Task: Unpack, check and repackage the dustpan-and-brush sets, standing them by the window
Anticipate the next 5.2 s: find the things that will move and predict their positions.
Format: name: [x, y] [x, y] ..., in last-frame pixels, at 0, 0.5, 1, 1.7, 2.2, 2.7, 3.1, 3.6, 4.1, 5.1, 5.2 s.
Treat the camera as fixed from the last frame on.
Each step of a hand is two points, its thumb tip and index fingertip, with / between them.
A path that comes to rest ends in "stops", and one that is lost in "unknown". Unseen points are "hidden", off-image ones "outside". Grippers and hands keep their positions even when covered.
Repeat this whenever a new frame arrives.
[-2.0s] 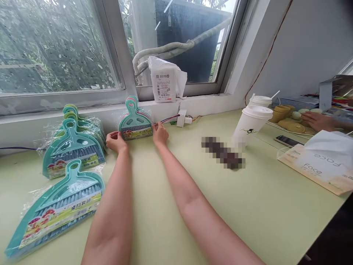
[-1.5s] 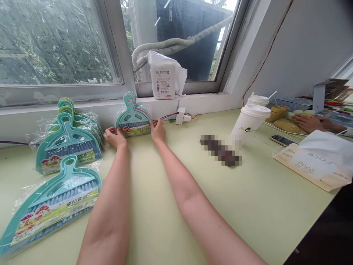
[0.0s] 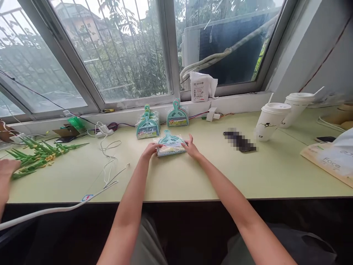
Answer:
teal dustpan: [170, 144] [177, 135] [181, 133] [189, 135] [185, 135] [178, 138] [185, 139] [186, 139] [184, 140] [178, 146] [178, 145]
teal hand brush with blue bristles: [170, 145] [178, 137] [182, 134] [189, 135] [185, 135] [179, 140] [185, 141] [185, 141] [189, 142] [208, 148] [208, 148]
colorful paper label: [171, 149] [179, 142] [185, 139] [192, 138] [188, 139] [211, 136] [218, 134] stops
clear plastic bag: [170, 145] [177, 136] [179, 138] [143, 135] [145, 138] stops
left hand: [160, 145]/[158, 144] [172, 138]/[172, 138] [175, 139]/[172, 131] [135, 143]/[132, 140] [166, 133]/[167, 131] [168, 135]/[170, 136] [179, 137]/[180, 133] [177, 134]/[182, 135] [179, 135]/[182, 133] [166, 140]/[167, 142] [166, 141]/[167, 144]
right hand: [182, 143]/[187, 135] [193, 143]/[187, 131] [190, 137]/[192, 137] [196, 137]/[198, 134] [194, 137]/[195, 135] [214, 134]/[208, 134] [190, 137]/[190, 133] [193, 134]/[193, 135] [197, 131]/[194, 136] [202, 142]/[207, 141] [203, 144]/[206, 142]

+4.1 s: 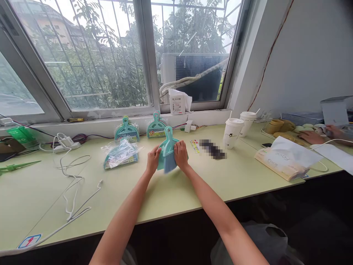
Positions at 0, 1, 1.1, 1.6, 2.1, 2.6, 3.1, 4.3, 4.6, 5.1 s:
teal dustpan: [164, 153] [158, 159] [159, 159] [178, 159] [175, 161] [176, 160] [174, 160] [155, 152] [157, 152] [162, 150]
teal hand brush with blue bristles: [170, 155] [187, 159] [188, 159] [177, 162] [175, 163] [175, 162] [172, 162] [156, 153] [158, 153] [163, 151]
colorful paper label: [195, 146] [195, 146] [195, 146] [195, 146] [195, 146] [195, 146] [195, 146] [180, 156] [180, 154] [165, 157]
left hand: [160, 149]/[162, 146] [146, 155]/[147, 156] [147, 156]/[147, 159] [167, 161]/[165, 168] [157, 160]/[166, 154] [160, 161]/[165, 162] [164, 150]/[163, 147] [151, 151]/[148, 148] [152, 152]/[150, 149] [160, 152]/[158, 149]
right hand: [177, 144]/[174, 148] [182, 154]/[186, 153] [183, 156]/[185, 154] [172, 158]/[173, 157] [168, 159]/[169, 159] [167, 160]/[168, 160] [169, 151]/[172, 152] [183, 152]/[181, 148] [181, 151]/[181, 148] [162, 158]/[165, 147]

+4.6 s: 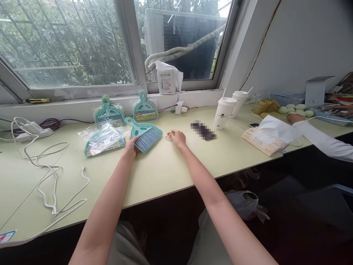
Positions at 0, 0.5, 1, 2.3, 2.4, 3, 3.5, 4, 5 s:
teal dustpan: [145, 135] [150, 133] [148, 132] [151, 138] [151, 139] [152, 138] [150, 137] [150, 133] [153, 128]
teal hand brush with blue bristles: [146, 137] [150, 135] [149, 133] [151, 139] [152, 140] [153, 139] [151, 137] [151, 133] [154, 129]
colorful paper label: [169, 137] [153, 140] [153, 136] [154, 141] [154, 142] [156, 141] [154, 140] [154, 137] [155, 134]
clear plastic bag: [103, 138] [103, 138] [103, 138] [110, 139] [110, 139] [118, 133] [123, 126] [125, 124] [144, 117]
left hand: [139, 135]/[137, 133] [148, 135]/[145, 132] [148, 139]/[145, 133] [128, 143]/[130, 140] [127, 143]/[130, 141] [130, 141]/[135, 134] [132, 137]/[139, 132] [121, 132]/[121, 130] [143, 133]/[146, 131]
right hand: [171, 133]/[171, 131] [150, 141]/[153, 130] [156, 131]/[163, 122] [158, 138]/[159, 134] [158, 139]/[159, 135] [160, 138]/[161, 134] [157, 137]/[158, 134] [157, 134]/[159, 132] [159, 132]/[161, 131]

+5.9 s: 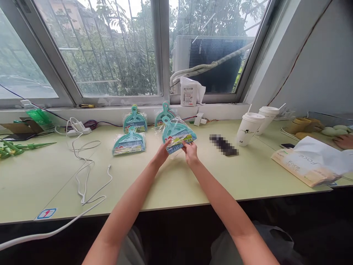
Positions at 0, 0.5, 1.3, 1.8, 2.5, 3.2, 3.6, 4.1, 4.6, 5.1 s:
teal dustpan: [177, 135] [177, 135] [173, 135] [180, 130] [176, 133] [176, 133] [160, 132] [170, 137] [169, 138] [174, 141]
teal hand brush with blue bristles: [178, 136] [177, 135] [174, 135] [180, 132] [176, 134] [177, 134] [161, 133] [170, 138] [169, 138] [174, 142]
colorful paper label: [180, 140] [179, 140] [177, 140] [183, 136] [179, 140] [179, 140] [164, 137] [172, 143] [171, 144] [175, 147]
clear plastic bag: [176, 130] [175, 129] [172, 130] [179, 129] [176, 131] [176, 132] [160, 132] [170, 137] [169, 138] [174, 141]
left hand: [170, 140]/[175, 138] [172, 143]/[172, 137] [169, 143]/[169, 138] [175, 142]/[180, 141] [173, 143]/[173, 137] [172, 145]/[171, 137] [157, 140]/[157, 136] [164, 145]/[165, 144] [165, 145]/[165, 143] [167, 142]/[170, 145]
right hand: [182, 140]/[186, 138] [186, 136]/[185, 137] [177, 143]/[182, 136] [183, 139]/[188, 135] [180, 142]/[183, 135] [180, 142]/[181, 137] [185, 141]/[187, 131] [188, 138]/[184, 139] [182, 141]/[183, 140] [185, 143]/[188, 139]

